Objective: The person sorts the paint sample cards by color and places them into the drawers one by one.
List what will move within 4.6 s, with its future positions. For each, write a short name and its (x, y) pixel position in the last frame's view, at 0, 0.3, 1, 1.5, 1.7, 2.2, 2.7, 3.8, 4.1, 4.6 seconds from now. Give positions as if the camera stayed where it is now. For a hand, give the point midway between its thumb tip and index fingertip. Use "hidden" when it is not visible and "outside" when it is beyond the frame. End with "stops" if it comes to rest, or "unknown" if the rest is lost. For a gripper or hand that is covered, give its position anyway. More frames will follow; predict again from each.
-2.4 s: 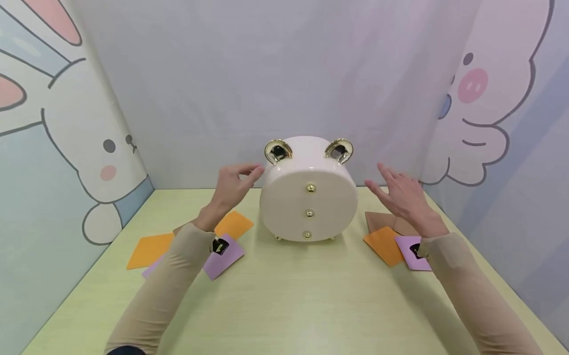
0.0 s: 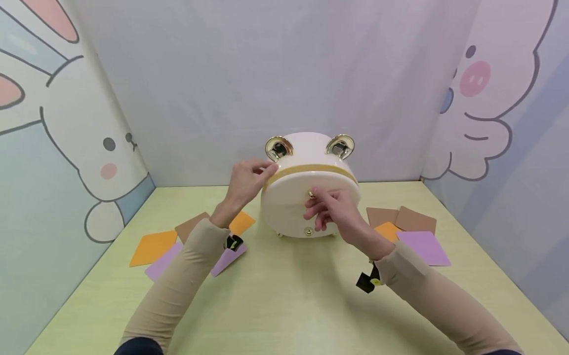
cream arched top drawer with gold knob: (311, 189) (312, 193) (315, 200) (315, 205) stops
purple paint sample card: (423, 248) (423, 248) (423, 248) (423, 248) (423, 248) (423, 248) (423, 248) (404, 207) (389, 190) (345, 184)
right hand: (309, 200) (310, 206) (313, 220) (315, 232) (315, 233) (340, 228) (415, 218) (410, 213) (394, 194) (352, 187)

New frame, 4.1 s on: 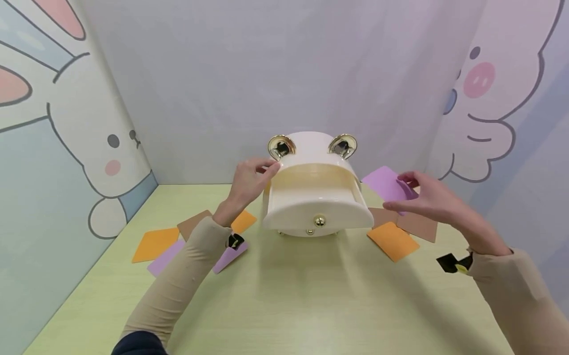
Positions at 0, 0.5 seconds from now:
purple paint sample card: (390, 187) (346, 180)
right hand: (396, 194) (353, 187)

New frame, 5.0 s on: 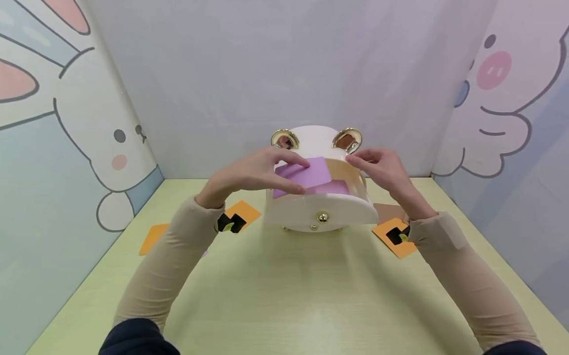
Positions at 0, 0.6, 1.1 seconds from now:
left hand: (306, 180) (315, 183) (295, 171)

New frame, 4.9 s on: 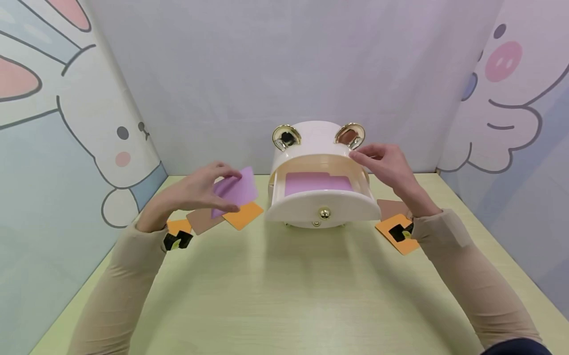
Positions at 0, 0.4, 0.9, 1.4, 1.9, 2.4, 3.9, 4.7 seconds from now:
cream arched top drawer with gold knob: (323, 197) (323, 197) (323, 197) (323, 197) (323, 197) (323, 197) (321, 190) (319, 181)
purple paint sample card: (235, 192) (274, 177) (311, 172) (318, 175) (309, 179) (309, 179) (309, 179) hidden
left hand: (237, 195) (278, 180) (314, 175) (323, 178) (323, 173) (328, 212) (329, 205) (325, 188)

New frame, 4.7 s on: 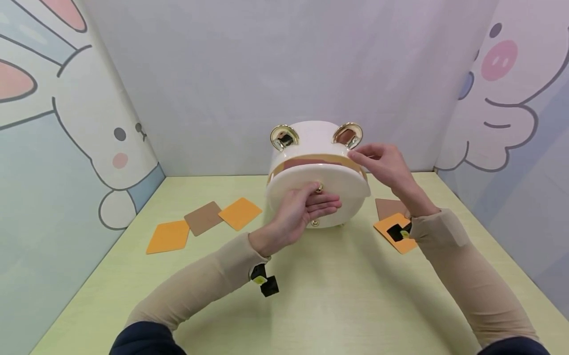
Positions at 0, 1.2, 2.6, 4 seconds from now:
cream rectangular middle drawer with gold knob: (320, 213) (320, 213) (317, 202) (319, 216)
left hand: (324, 188) (325, 178) (325, 203) (328, 236)

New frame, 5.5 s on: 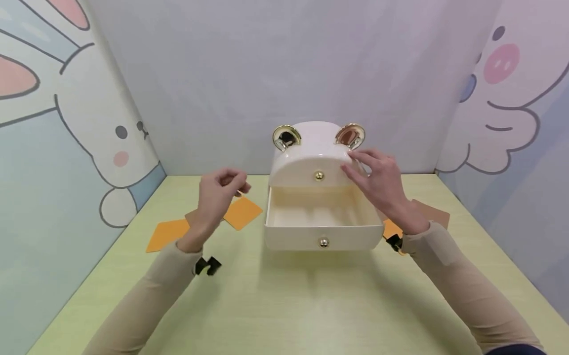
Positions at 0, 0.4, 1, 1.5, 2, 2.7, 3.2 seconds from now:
left hand: (248, 180) (243, 217) (242, 213) (244, 220) (246, 212) stops

